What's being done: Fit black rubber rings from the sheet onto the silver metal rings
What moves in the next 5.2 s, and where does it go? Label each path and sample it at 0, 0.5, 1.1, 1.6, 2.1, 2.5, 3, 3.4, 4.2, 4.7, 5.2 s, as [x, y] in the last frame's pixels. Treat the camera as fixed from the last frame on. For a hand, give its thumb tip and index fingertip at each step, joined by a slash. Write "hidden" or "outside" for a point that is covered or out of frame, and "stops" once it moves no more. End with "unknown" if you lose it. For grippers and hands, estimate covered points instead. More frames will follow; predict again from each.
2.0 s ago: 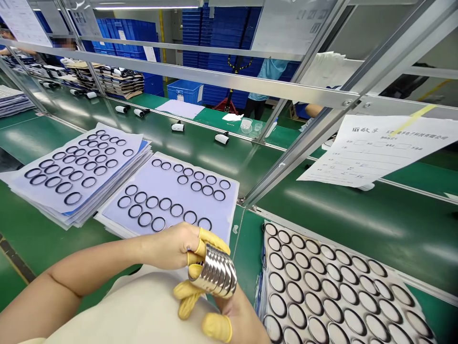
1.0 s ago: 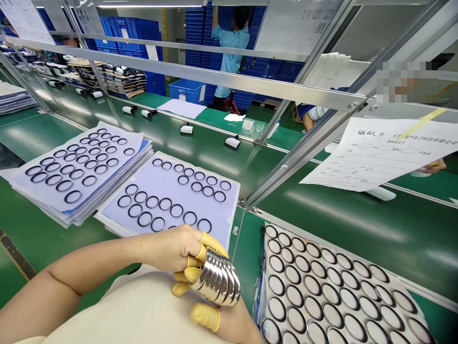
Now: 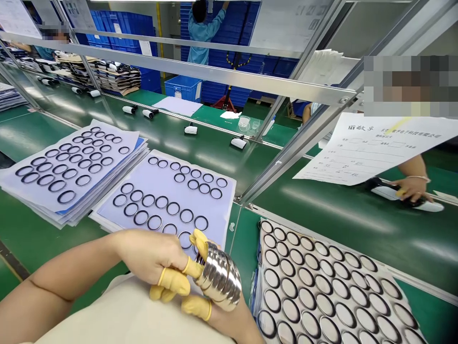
first stack of silver rings: [220, 277] [227, 282] [212, 281] [210, 266] [213, 272] [219, 280] [221, 283] [224, 282] [221, 289] [207, 280] [206, 274]
left hand: [191, 295]/[194, 310] [194, 286]/[205, 303] [211, 283]/[204, 281] [206, 255]/[210, 271] [207, 256]/[215, 273] [205, 262]/[207, 283] [206, 262]/[215, 282] [201, 266]/[203, 284] [199, 286]/[199, 315] [209, 276]/[206, 290] [206, 272]/[192, 278]
right hand: [182, 305]/[184, 251] [185, 312]/[201, 247] [180, 303]/[202, 244] [198, 296]/[202, 244] [191, 321]/[182, 274] [188, 299]/[186, 286] [201, 327]/[177, 282] [196, 304]/[185, 277] outside/[198, 249] [182, 327]/[191, 253] [194, 313]/[183, 306]

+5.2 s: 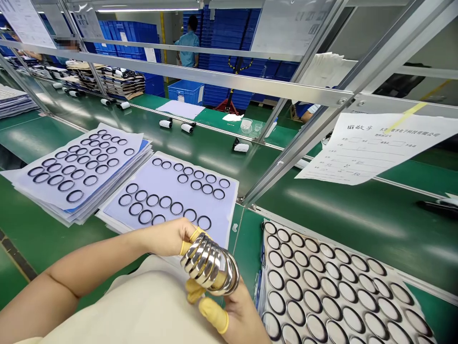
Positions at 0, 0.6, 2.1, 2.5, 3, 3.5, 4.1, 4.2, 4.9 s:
first stack of silver rings: [210, 267] [223, 274] [222, 291] [215, 286] [215, 275] [221, 273] [220, 272] [224, 277] [213, 292]
left hand: [210, 264]/[196, 271] [206, 262]/[218, 277] [199, 273]/[204, 306] [211, 278]/[208, 289] [209, 259]/[214, 275] [204, 264]/[208, 274] [195, 289]/[187, 302] [199, 295]/[198, 308] [214, 278]/[202, 282]
right hand: [199, 301]/[188, 296] [207, 316]/[190, 278] [195, 336]/[210, 246] [187, 314]/[209, 251] [202, 329]/[182, 294] [202, 316]/[183, 282] [193, 316]/[186, 262] [196, 324]/[187, 264] [189, 311]/[211, 250]

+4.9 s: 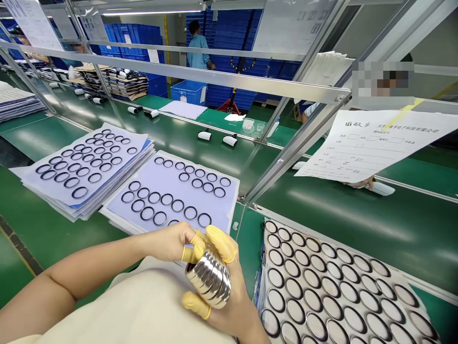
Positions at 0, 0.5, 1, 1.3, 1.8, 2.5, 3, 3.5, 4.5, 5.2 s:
first stack of silver rings: [210, 279] [209, 276] [211, 279] [209, 277] [199, 259] [164, 203] [165, 171] [170, 166] [174, 174] [205, 197]
left hand: [211, 266]/[200, 271] [209, 261]/[206, 274] [214, 271]/[203, 270] [213, 272]/[198, 270] [191, 248]/[192, 261] [161, 209]/[164, 210] [125, 196]/[132, 192] [128, 192]/[132, 187] [126, 198]/[132, 194] [138, 205]/[146, 204]
right hand: [187, 297]/[209, 240] [187, 298]/[198, 241] [186, 298]/[214, 231] [185, 297]/[214, 229] [196, 289]/[190, 246] [152, 206]/[153, 206] [157, 174]/[165, 177] [169, 160]/[170, 166] [173, 168]/[173, 172] [201, 197]/[206, 199]

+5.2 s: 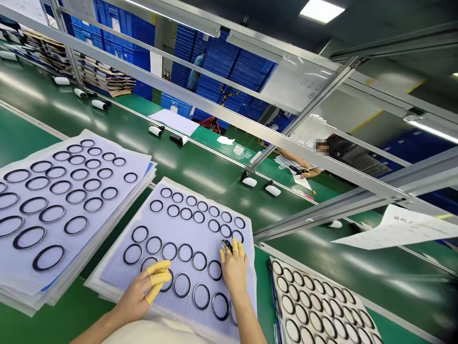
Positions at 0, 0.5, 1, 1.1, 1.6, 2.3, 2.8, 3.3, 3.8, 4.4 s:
first stack of silver rings: [227, 247] [214, 240] hidden hidden hidden hidden hidden hidden hidden hidden
second stack of silver rings: hidden hidden hidden hidden hidden [234, 279] [240, 326] [245, 324] [235, 331] [227, 335]
silver ring with black face: [140, 234] [140, 234] [140, 234] [140, 234] [138, 236] [168, 245] [217, 320] [223, 339] outside outside
left hand: [160, 282]/[171, 279] [156, 289]/[167, 285] [158, 281]/[169, 274] [152, 268]/[161, 261] [135, 241]/[137, 240] [163, 243]/[161, 249] [206, 311]/[207, 318] [210, 325]/[213, 331] outside [199, 336]/[195, 341]
right hand: [225, 250]/[226, 249] [205, 239]/[207, 237] [209, 242]/[210, 237] [226, 257]/[224, 251] [239, 294]/[235, 290] [242, 288]/[238, 290] [259, 334]/[248, 337] [264, 332]/[253, 317] outside/[233, 333] [234, 343]/outside

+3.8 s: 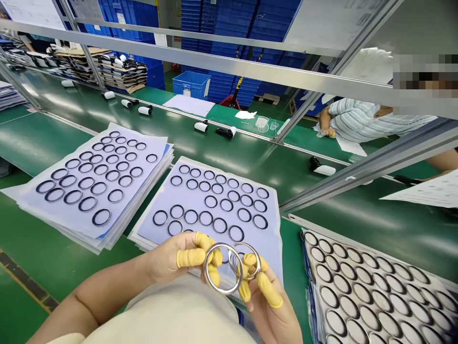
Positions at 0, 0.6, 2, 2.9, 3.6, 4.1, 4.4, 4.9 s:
second stack of silver rings: [245, 261] [235, 260] [244, 236] [233, 245] [231, 247] [234, 227] [224, 224] [230, 235]
silver ring with black face: [177, 212] [177, 212] hidden [206, 236] [202, 242] hidden hidden hidden
right hand: [258, 270]/[244, 264] [241, 265]/[229, 274] [239, 241]/[240, 238] [246, 249]/[238, 254] [238, 252]/[228, 252] [219, 230]/[221, 228] [219, 228]/[222, 229] [239, 240]/[235, 250]

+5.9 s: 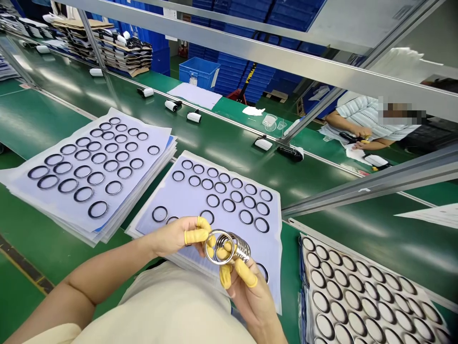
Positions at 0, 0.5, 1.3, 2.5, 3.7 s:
second stack of silver rings: [235, 248] [248, 249] [238, 259] [288, 325] outside
silver ring with black face: [207, 217] [206, 217] [222, 254] hidden hidden
left hand: [212, 231]/[207, 240] [204, 225]/[205, 227] [215, 241]/[212, 246] [285, 311]/[312, 324] outside
right hand: [233, 257]/[223, 257] [254, 255]/[248, 248] [238, 279]/[226, 271] outside outside

